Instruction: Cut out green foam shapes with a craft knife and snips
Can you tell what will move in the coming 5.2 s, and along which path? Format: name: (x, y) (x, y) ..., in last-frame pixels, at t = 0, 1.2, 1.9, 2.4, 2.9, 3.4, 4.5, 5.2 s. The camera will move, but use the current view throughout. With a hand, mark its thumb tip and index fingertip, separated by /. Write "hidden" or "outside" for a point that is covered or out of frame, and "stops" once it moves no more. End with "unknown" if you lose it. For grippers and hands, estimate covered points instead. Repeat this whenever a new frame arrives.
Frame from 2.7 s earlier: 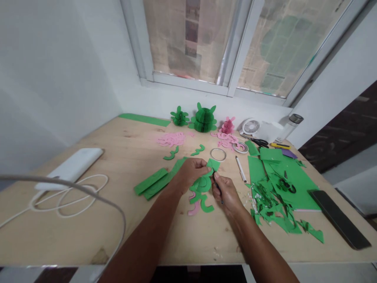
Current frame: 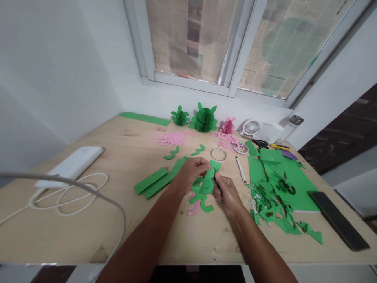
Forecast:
small dark thread snips: (218, 186) (222, 193) (221, 193) (222, 194) (222, 194) (222, 195) (218, 184) (218, 183)

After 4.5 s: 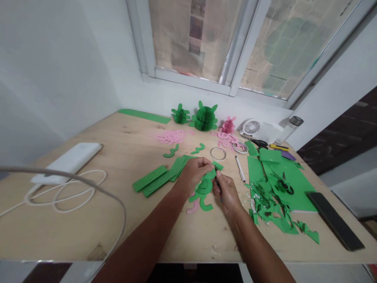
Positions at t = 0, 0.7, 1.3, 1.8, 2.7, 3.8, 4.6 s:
green foam cutout piece: (209, 178) (208, 179) (206, 180) (205, 181) (204, 182) (218, 169) (215, 175)
small dark thread snips: (218, 183) (218, 182) (218, 183) (218, 183) (217, 183) (233, 172) (228, 169)
left hand: (215, 166)/(211, 169) (215, 168)/(211, 171) (215, 168)/(212, 172) (215, 169)/(213, 172) (216, 169)/(213, 173) (218, 172)/(213, 172) (219, 174)/(214, 173)
right hand: (217, 171)/(215, 187) (218, 171)/(217, 188) (217, 171)/(218, 189) (217, 170)/(218, 189) (217, 171)/(218, 188) (225, 169)/(227, 176) (222, 171)/(220, 176)

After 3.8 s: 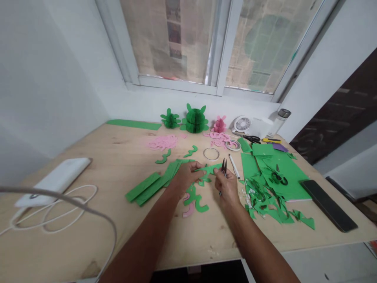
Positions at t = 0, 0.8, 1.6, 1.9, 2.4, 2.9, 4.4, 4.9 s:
green foam cutout piece: (209, 169) (206, 175) (210, 168) (209, 169) (208, 171) (208, 171) (202, 163) (204, 165)
small dark thread snips: (224, 171) (219, 168) (224, 169) (223, 170) (223, 168) (225, 169) (213, 181) (220, 169)
left hand: (209, 172)/(204, 173) (209, 173)/(206, 173) (210, 172)/(207, 174) (211, 170)/(209, 173) (209, 173)/(206, 174) (212, 171)/(208, 174) (203, 165)/(198, 165) (207, 168)/(202, 168)
right hand: (215, 169)/(219, 174) (212, 170)/(212, 176) (215, 168)/(218, 171) (213, 169)/(217, 172) (216, 167)/(219, 175) (215, 167)/(217, 171) (211, 167)/(206, 179) (214, 167)/(214, 172)

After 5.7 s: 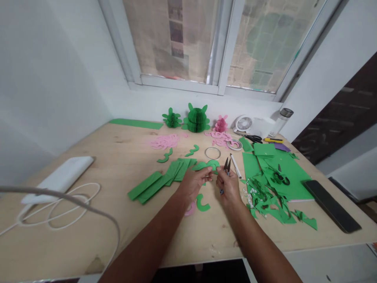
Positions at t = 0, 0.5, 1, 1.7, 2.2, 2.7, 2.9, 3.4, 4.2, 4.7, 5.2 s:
green foam cutout piece: (209, 164) (199, 159) (201, 160) stops
small dark thread snips: (227, 168) (216, 176) (212, 179) stops
left hand: (214, 169)/(210, 170) (204, 162)/(202, 164) (205, 162)/(204, 166) (207, 164)/(204, 167) stops
right hand: (217, 166)/(220, 169) (217, 165)/(210, 174) (210, 168)/(208, 181) (211, 168)/(210, 180) (212, 167)/(210, 179) (212, 167)/(209, 178) (212, 167)/(209, 178) (212, 167)/(209, 178) (212, 167)/(208, 177) (211, 167)/(209, 178) (212, 167)/(212, 181)

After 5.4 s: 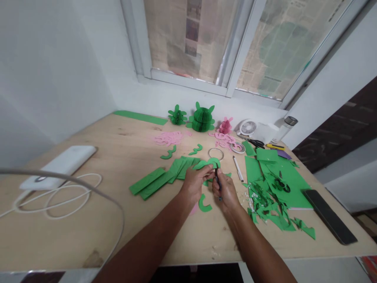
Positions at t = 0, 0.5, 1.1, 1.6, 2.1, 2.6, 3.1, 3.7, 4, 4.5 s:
right hand: (219, 169)/(215, 182) (218, 169)/(213, 179) (218, 168)/(211, 180) (218, 169)/(210, 180) (217, 169)/(211, 180) (216, 169)/(210, 182) (215, 169)/(210, 181) (215, 169)/(210, 182) (215, 170)/(209, 183) (212, 172)/(207, 185)

